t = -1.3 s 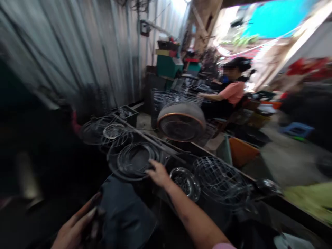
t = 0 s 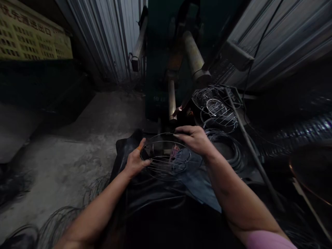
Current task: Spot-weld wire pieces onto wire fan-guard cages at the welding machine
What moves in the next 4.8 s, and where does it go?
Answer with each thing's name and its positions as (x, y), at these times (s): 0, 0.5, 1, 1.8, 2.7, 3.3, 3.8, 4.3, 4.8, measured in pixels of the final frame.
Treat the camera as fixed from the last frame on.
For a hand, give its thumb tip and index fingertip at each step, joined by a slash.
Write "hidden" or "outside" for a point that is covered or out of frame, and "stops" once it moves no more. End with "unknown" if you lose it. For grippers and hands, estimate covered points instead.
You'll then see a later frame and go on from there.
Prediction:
round wire fan-guard cage: (166, 155) (172, 131) (176, 123) (175, 116) (172, 118) (179, 121) (178, 119) (178, 121) (173, 117)
thin wire ring: (170, 155) (173, 123) (176, 117) (176, 109) (173, 114) (182, 117) (181, 115) (182, 116) hidden
left hand: (150, 159)/(144, 138) (162, 136)/(165, 119) (163, 128)/(169, 120) (165, 120)/(169, 112) (171, 134)/(170, 124) (184, 130)/(173, 122) (180, 126)/(174, 120) (179, 125)/(174, 121) (170, 117)/(169, 119)
right hand: (176, 135)/(173, 133) (184, 128)/(182, 128) (186, 121)/(185, 122) (186, 113)/(186, 113) (194, 119)/(194, 117) (193, 127)/(192, 127) (188, 120)/(185, 122) (190, 128)/(190, 127) (185, 120)/(180, 121)

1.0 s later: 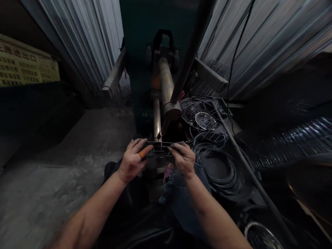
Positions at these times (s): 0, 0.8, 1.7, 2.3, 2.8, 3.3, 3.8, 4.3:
round wire fan-guard cage: (160, 149) (158, 141) (158, 142) (163, 147) (161, 145) (162, 147) (156, 142) (159, 144)
thin wire ring: (160, 142) (159, 134) (158, 137) (167, 142) (165, 140) (165, 142) hidden hidden
left hand: (146, 155)/(152, 146) (148, 146)/(152, 138) (156, 161)/(154, 150) (170, 157)/(159, 145) (164, 153)/(159, 145) (163, 152)/(159, 146) (154, 143)/(154, 143) (154, 152)/(152, 145)
right hand: (170, 148)/(169, 148) (170, 139)/(170, 139) (180, 142)/(181, 139) (178, 155)/(177, 154) (172, 148)/(169, 150) (175, 157)/(174, 156) (168, 148)/(163, 149) (171, 156)/(170, 156)

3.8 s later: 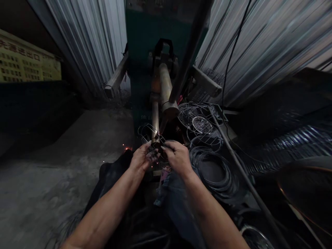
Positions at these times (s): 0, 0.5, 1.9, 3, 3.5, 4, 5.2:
left hand: (152, 142)/(152, 143) (151, 151)/(150, 145) (154, 157)/(153, 144) (157, 162)/(154, 147) (157, 153)/(149, 138) (159, 153)/(152, 139) (152, 143)/(145, 134)
right hand: (165, 147)/(161, 148) (168, 156)/(167, 155) (168, 164)/(167, 161) (170, 164)/(167, 163) (165, 144)/(161, 147) (169, 147)/(166, 147) (163, 143)/(162, 144)

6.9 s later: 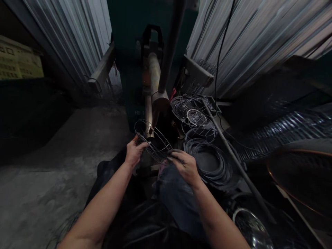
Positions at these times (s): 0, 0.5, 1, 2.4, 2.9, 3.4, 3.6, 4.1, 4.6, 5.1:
round wire fan-guard cage: (154, 140) (148, 140) (149, 139) (147, 139) (148, 139) (150, 138) (152, 140) (151, 144) (147, 150) (146, 144)
left hand: (149, 142)/(144, 135) (144, 139)/(142, 136) (144, 138)/(144, 137) (143, 142)/(145, 143) (144, 141)/(146, 142) (145, 139)/(148, 143) (145, 140)/(149, 145) (152, 160)/(149, 142) unknown
right hand: (171, 156)/(168, 156) (160, 142)/(158, 145) (158, 137)/(156, 141) (159, 152)/(157, 151) (160, 148)/(157, 149) (162, 146)/(159, 147) (161, 146)/(159, 147) (156, 143)/(156, 143) (159, 154)/(157, 155) (158, 153)/(158, 152)

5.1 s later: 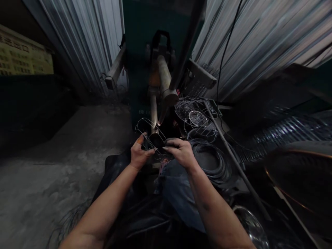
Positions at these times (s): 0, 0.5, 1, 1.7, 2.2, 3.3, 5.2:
left hand: (156, 149)/(146, 133) (158, 141)/(150, 127) (156, 140)/(145, 128) (154, 135)/(149, 131) (154, 139)/(147, 134) unknown
right hand: (164, 146)/(164, 146) (167, 138)/(167, 138) (173, 140)/(173, 137) (166, 130)/(167, 129) (170, 134)/(171, 131) unknown

